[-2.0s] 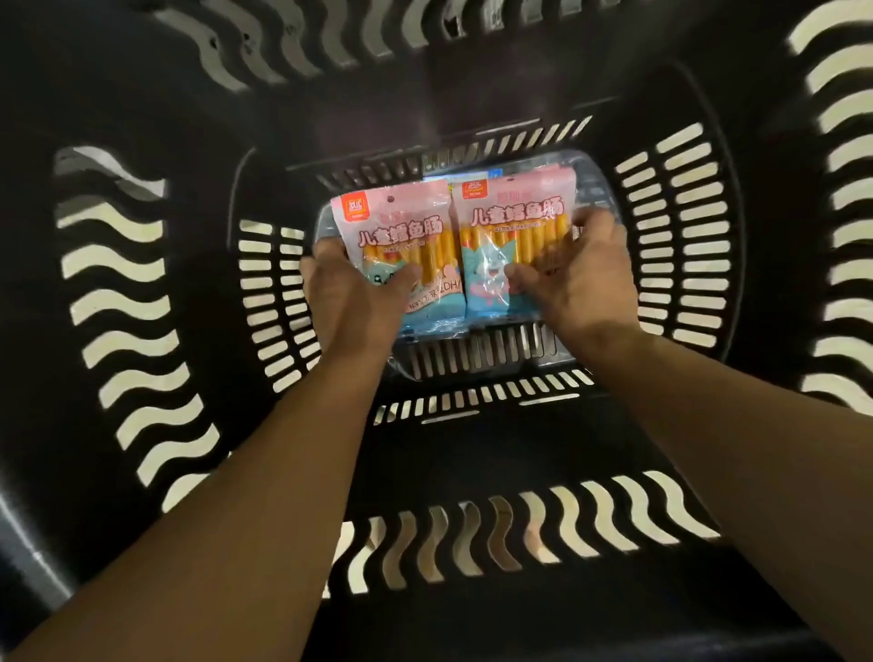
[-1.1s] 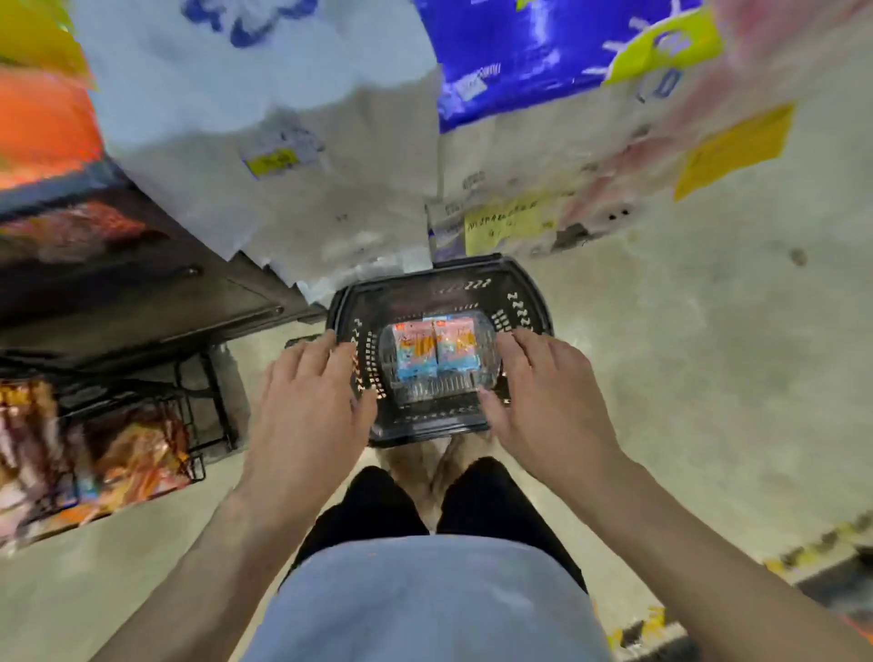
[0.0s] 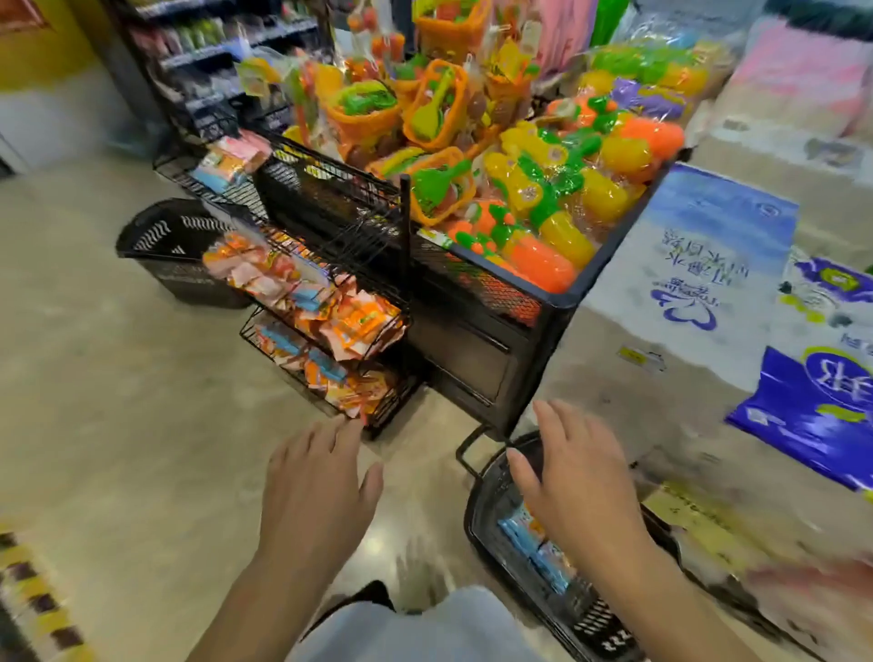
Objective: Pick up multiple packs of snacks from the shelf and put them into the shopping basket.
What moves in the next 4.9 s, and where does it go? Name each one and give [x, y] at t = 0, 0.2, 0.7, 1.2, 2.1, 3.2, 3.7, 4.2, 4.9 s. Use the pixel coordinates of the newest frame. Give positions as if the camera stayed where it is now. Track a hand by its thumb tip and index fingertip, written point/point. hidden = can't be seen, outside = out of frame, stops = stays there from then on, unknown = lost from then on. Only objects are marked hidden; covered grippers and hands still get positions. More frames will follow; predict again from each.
pink and blue fish sausage pack: [228, 162] [228, 162] [228, 162] [228, 162] [228, 162] [216, 158] [206, 145] [206, 136] [208, 197]
pink and blue fish sausage pack: hidden hidden hidden hidden [217, 113] [243, 138] [247, 152] [233, 146] [141, 224]
left hand: [382, 454]/[360, 407] [259, 462]/[238, 425] [47, 396]/[22, 373] [25, 262]/[1, 250] [186, 138]/[190, 134] [200, 156]/[196, 150] [194, 149]/[198, 138] [193, 133]/[199, 132] [190, 189]/[195, 186]
right hand: [511, 461]/[541, 417] [402, 458]/[435, 409] [188, 392]/[228, 354] [136, 215]/[164, 199] [199, 139]/[233, 135] [249, 142]/[244, 152] [266, 146]/[261, 160] [251, 135]/[252, 157] [165, 234]/[166, 241]

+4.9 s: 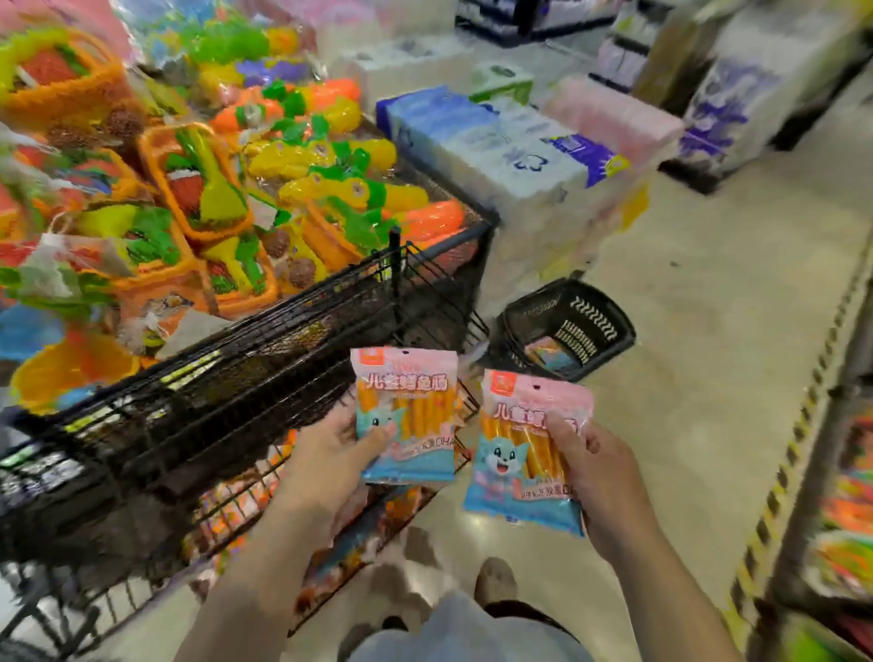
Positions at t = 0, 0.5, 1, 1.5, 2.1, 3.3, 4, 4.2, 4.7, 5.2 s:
pink and blue fish sausage pack: [405, 415] [640, 364] [680, 294] [651, 237] [620, 253] [526, 360] [541, 351] stops
pink and blue fish sausage pack: [529, 450] [772, 414] [782, 317] [734, 239] [667, 239] [550, 344] stops
left hand: [389, 435]/[395, 421] [638, 370]/[638, 364] [681, 290]/[680, 290] [651, 234]/[650, 233] [624, 252]/[619, 252] [528, 360]/[526, 361] [541, 349]/[528, 348] [569, 329]/[555, 325] [649, 252]/[626, 247] [681, 238]/[653, 237]
right hand: [549, 414]/[536, 432] [791, 391]/[771, 406] [797, 304]/[779, 314] [740, 230]/[731, 239] [664, 230]/[660, 237] [549, 338]/[549, 342] [562, 333]/[562, 327] [592, 317]/[588, 311] [677, 251]/[667, 235] [684, 213]/[666, 195]

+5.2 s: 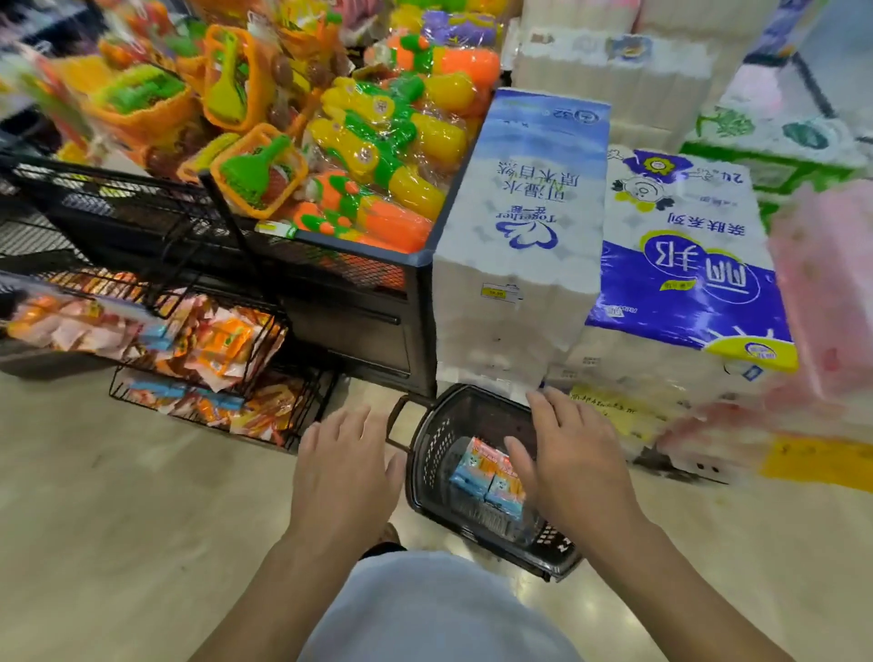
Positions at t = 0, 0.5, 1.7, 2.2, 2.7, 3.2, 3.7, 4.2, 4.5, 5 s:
pink and blue fish sausage pack: [169, 326] [169, 326] [169, 326] [169, 326] [165, 324] [152, 327] [79, 359] [9, 361] [85, 380] [311, 420]
pink and blue fish sausage pack: hidden hidden hidden [143, 326] [170, 321] [157, 324] [110, 363] [49, 412] [134, 469] [401, 539]
left hand: [407, 449]/[386, 407] [139, 503]/[120, 453] outside [116, 338]/[119, 336] [156, 320]/[147, 320] [144, 330]/[145, 335] [65, 366]/[72, 358] outside [57, 400]/[83, 388] [294, 431]/[309, 419]
right hand: [505, 443]/[533, 397] [275, 508]/[314, 457] [69, 379]/[106, 355] [127, 346]/[164, 341] [168, 318]/[191, 327] [161, 327]/[173, 338] [125, 372]/[129, 363] [64, 424]/[91, 412] [146, 485]/[178, 466] [412, 559]/[431, 547]

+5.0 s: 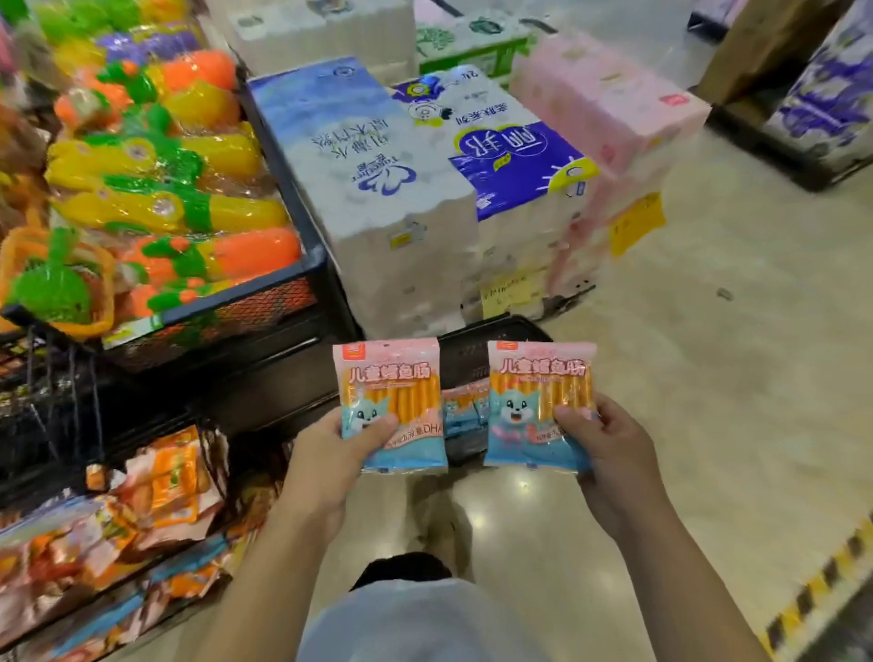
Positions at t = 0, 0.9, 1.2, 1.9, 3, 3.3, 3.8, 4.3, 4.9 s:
pink and blue fish sausage pack: [391, 404] [462, 361] [458, 383] [455, 403] [460, 399] [460, 399] [460, 399] hidden hidden
pink and blue fish sausage pack: [540, 404] [522, 349] [501, 372] [485, 394] [490, 396] [490, 396] [490, 396] hidden hidden
left hand: [395, 417]/[390, 404] [469, 363]/[462, 363] [464, 385]/[458, 384] [461, 405]/[451, 406] [452, 332]/[431, 313] [452, 311]/[422, 292] [468, 383]/[410, 372] outside outside
right hand: [555, 410]/[555, 397] [527, 352]/[527, 348] [505, 375]/[506, 372] [491, 399]/[492, 394] [545, 342]/[547, 309] [535, 320]/[535, 282] [514, 318]/[496, 279] [464, 610]/[435, 541] outside

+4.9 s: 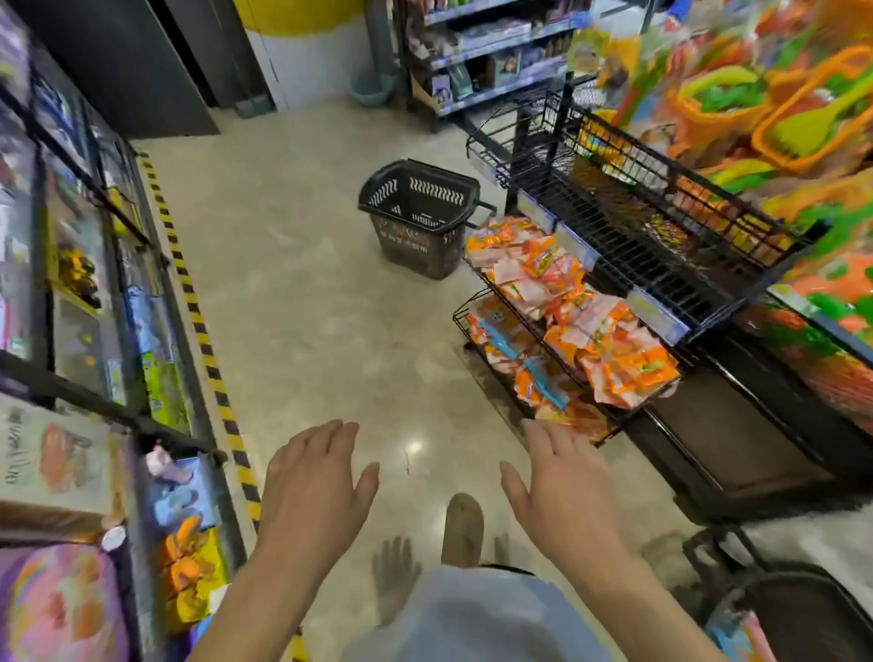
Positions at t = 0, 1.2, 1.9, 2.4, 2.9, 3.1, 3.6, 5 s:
net bag of orange corn sausages: [501, 246] [501, 246] [504, 245] [502, 243] [497, 243] [495, 241] [487, 231] [360, 161]
net bag of orange corn sausages: [539, 277] [539, 277] [536, 270] [532, 270] [528, 270] [535, 272] [539, 277] [430, 209]
left hand: [369, 475]/[347, 438] [452, 236]/[449, 220] [508, 249]/[502, 215] [506, 246]/[501, 224] [500, 246]/[497, 216] [500, 240]/[494, 215] [490, 229]/[480, 208] [371, 157]/[352, 131]
right hand: [504, 481]/[529, 440] [488, 264]/[521, 265] [519, 254]/[564, 261] unknown

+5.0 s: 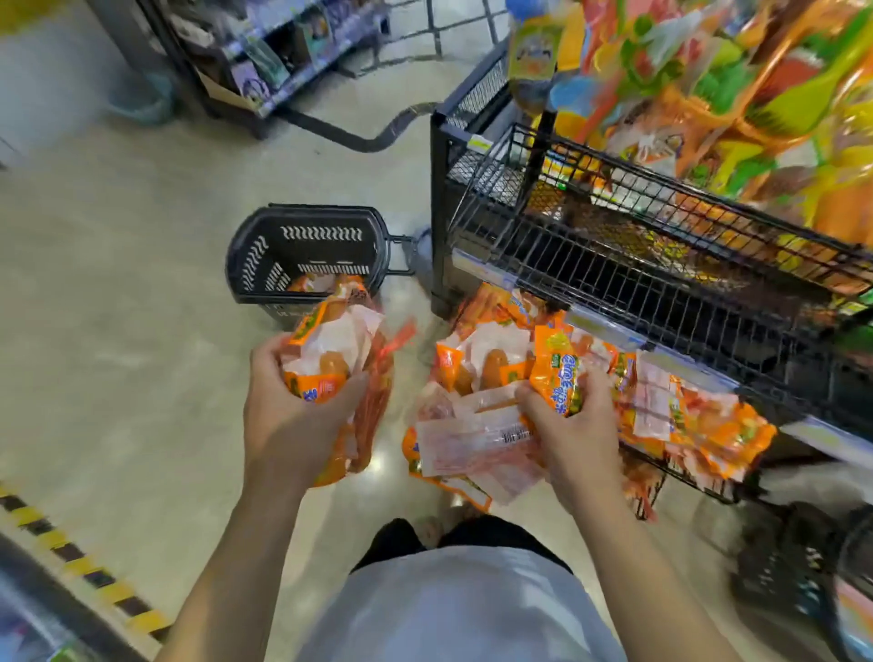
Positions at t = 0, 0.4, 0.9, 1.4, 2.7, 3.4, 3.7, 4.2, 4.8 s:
net bag of orange corn sausages: [338, 379] [238, 353] [59, 252] [62, 147] [295, 258] [307, 285] [298, 283] stops
net bag of orange corn sausages: [494, 410] [401, 341] [240, 224] [217, 165] [335, 269] [343, 292] stops
left hand: [365, 374]/[302, 338] [274, 346]/[183, 316] [95, 247]/[9, 229] [87, 147]/[27, 124] [304, 261]/[289, 247] [309, 287]/[289, 274] [291, 265]/[284, 263] [195, 157]/[192, 144] [156, 84]/[150, 62]
right hand: [522, 383]/[548, 367] [426, 301]/[447, 286] [263, 192]/[284, 168] [240, 145]/[258, 129] [341, 262]/[351, 254] [339, 287]/[368, 279] [331, 267]/[351, 261] [252, 158]/[279, 148] [235, 57]/[273, 54]

